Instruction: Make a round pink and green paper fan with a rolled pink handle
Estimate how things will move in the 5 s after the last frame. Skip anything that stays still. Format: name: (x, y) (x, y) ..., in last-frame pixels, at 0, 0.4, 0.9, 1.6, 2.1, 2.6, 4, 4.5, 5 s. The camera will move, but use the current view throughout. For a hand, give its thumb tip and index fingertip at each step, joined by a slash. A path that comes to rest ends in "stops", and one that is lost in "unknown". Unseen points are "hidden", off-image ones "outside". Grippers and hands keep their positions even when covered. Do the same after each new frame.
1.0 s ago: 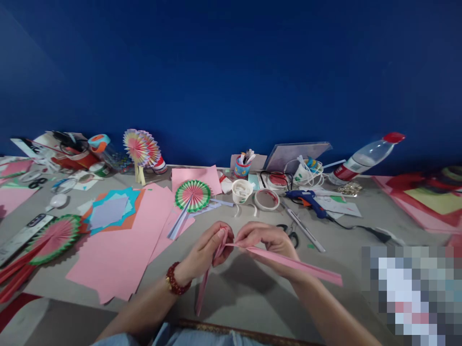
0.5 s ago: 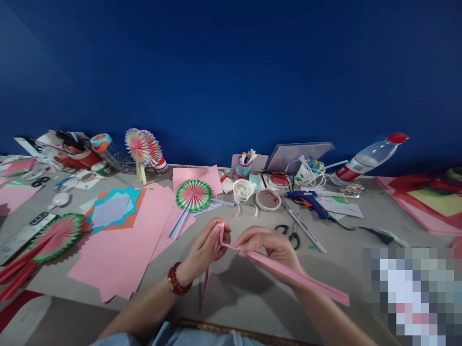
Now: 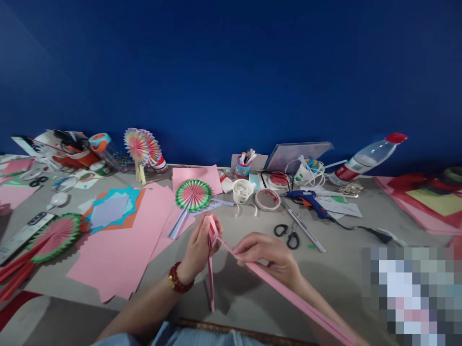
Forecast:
folded paper fan with pink handle: (212, 238) (205, 233) (212, 234) (216, 237) (211, 232) (215, 233) (224, 242) (203, 231) (205, 231)
long pink rolled paper handle: (287, 293) (302, 295) (294, 272) (258, 285) (255, 283) stops
left hand: (208, 215)/(217, 223) (203, 210)/(209, 215) (215, 220)/(216, 220) (219, 225)/(221, 224) (217, 222)/(216, 220) (222, 224)/(222, 220) (233, 236)/(230, 238) (212, 216)/(207, 224) (215, 218)/(209, 226)
right hand: (243, 265)/(239, 266) (254, 271)/(248, 271) (260, 250)/(259, 250) (248, 268)/(235, 261) (260, 254)/(246, 251) (288, 219)/(281, 218) (270, 212)/(264, 209) (259, 227)/(253, 223) (270, 206)/(266, 204)

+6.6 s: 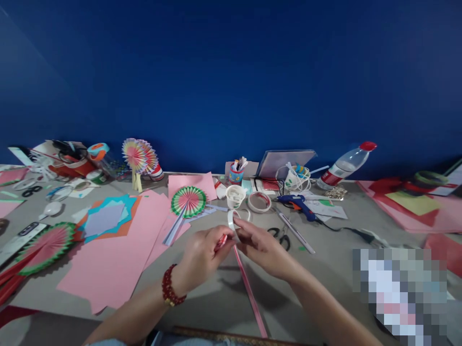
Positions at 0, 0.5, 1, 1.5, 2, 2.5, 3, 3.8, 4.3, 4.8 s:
folded paper fan with pink handle: (220, 244) (197, 232) (190, 234) (193, 233) (194, 230) (194, 234) (198, 240) (160, 232) (203, 237) (201, 235)
roll of double-sided tape: (233, 222) (234, 234) (234, 228) (232, 231) (230, 229) (227, 226) (224, 226) (260, 216) (254, 238) (254, 235)
short white strip of tape: hidden hidden hidden hidden hidden hidden hidden (189, 212) (229, 234) (239, 234)
left hand: (232, 244)/(236, 239) (210, 224)/(209, 229) (205, 225)/(202, 230) (207, 224)/(205, 228) (207, 221)/(204, 226) (208, 226)/(204, 230) (209, 235)/(208, 237) (182, 222)/(181, 228) (216, 227)/(211, 233) (200, 217)/(212, 218)
right hand: (237, 244)/(229, 219) (241, 242)/(243, 247) (239, 237)/(241, 240) (232, 232)/(235, 241) (234, 234)/(235, 239) (234, 228)/(237, 239) (236, 225)/(239, 236) (263, 222)/(261, 233) (249, 240)/(245, 233) (243, 237)/(243, 240)

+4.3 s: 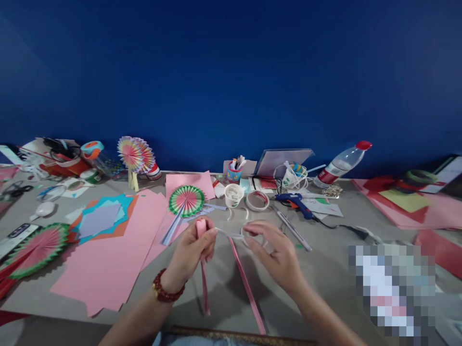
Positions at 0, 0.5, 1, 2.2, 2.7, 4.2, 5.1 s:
folded paper fan with pink handle: (202, 236) (199, 235) (210, 242) (212, 244) (197, 236) (208, 242) (211, 243)
short white strip of tape: (228, 234) (238, 233) (223, 246) (216, 244) (197, 232) (207, 237) (209, 236)
left hand: (215, 227)/(210, 233) (199, 217)/(210, 218) (200, 230)/(220, 232) (207, 231)/(219, 236) (188, 216)/(199, 224) unknown
right hand: (248, 239)/(243, 232) (242, 237)/(242, 239) (224, 241)/(226, 249) (217, 237)/(220, 246) (225, 241)/(219, 236) (214, 242)/(216, 238) (212, 240)/(219, 242)

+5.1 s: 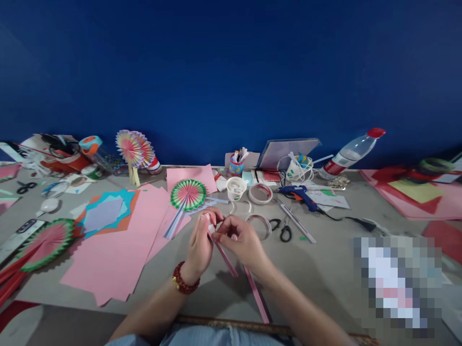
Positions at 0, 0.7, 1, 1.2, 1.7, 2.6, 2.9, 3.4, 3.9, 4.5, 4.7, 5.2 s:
folded paper fan with pink handle: (214, 237) (214, 236) (213, 233) (214, 232) (215, 238) (221, 237) (226, 242) (226, 237) (226, 236) (225, 236) (225, 236) (224, 241)
short white strip of tape: (212, 231) (211, 229) (209, 226) (211, 226) (214, 234) (223, 235) hidden hidden hidden hidden hidden hidden
left hand: (202, 215)/(212, 226) (203, 214)/(214, 225) (215, 219)/(218, 224) (216, 221)/(218, 223) (208, 218)/(217, 225) (219, 230)/(228, 224) (227, 240)/(237, 235) (225, 238)/(230, 230) (227, 238)/(231, 231) (225, 238)/(230, 231) (226, 238)/(230, 231) (222, 237)/(230, 229)
right hand: (214, 234)/(222, 236) (215, 237)/(217, 232) (215, 239)/(215, 229) (217, 237)/(213, 227) (214, 241)/(214, 230) (234, 232)/(235, 226) (232, 229)/(230, 227) (236, 237)/(231, 237) (237, 236)/(233, 239) (238, 235)/(233, 239) (237, 234)/(233, 239) (233, 234)/(231, 238)

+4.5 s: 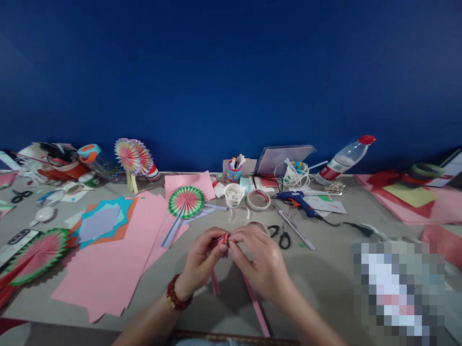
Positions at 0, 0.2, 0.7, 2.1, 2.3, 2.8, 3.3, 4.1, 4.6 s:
folded paper fan with pink handle: (223, 244) (223, 244) (222, 249) (223, 240) (222, 240) (221, 241) (217, 248) (220, 241) (200, 238)
left hand: (223, 246)/(228, 239) (223, 247)/(228, 239) (220, 245)/(228, 237) (218, 244)/(229, 230) (219, 243)/(229, 230) (218, 244)/(228, 231) (212, 239)/(223, 228) (218, 244)/(227, 229) (188, 220)/(199, 215)
right hand: (235, 243)/(230, 247) (235, 242)/(230, 248) (230, 242)/(228, 246) (231, 243)/(227, 247) (231, 243)/(227, 247) (231, 243)/(228, 249) (231, 243)/(229, 249) (229, 243)/(229, 251) (244, 252)/(243, 261)

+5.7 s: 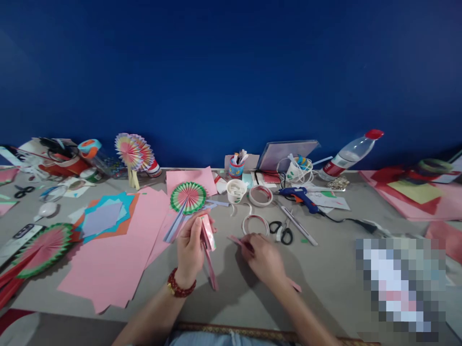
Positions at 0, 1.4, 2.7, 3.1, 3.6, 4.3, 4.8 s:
folded paper fan with pink handle: (207, 235) (214, 241) (219, 243) (220, 243) (221, 243) (221, 241) (216, 233)
long pink rolled paper handle: (263, 262) (247, 254) (231, 257) (232, 258) (233, 267) (233, 264) (225, 245)
left hand: (198, 218)/(205, 212) (206, 222)/(215, 220) (209, 232)/(217, 227) (209, 233)/(218, 227) (210, 233)/(220, 227) (214, 231)/(221, 227) (217, 228)/(219, 222)
right hand: (247, 245)/(243, 246) (236, 244)/(235, 239) (229, 243)/(230, 254) (228, 242)/(231, 254) (226, 242)/(230, 251) (225, 239)/(232, 247) (223, 237)/(228, 236)

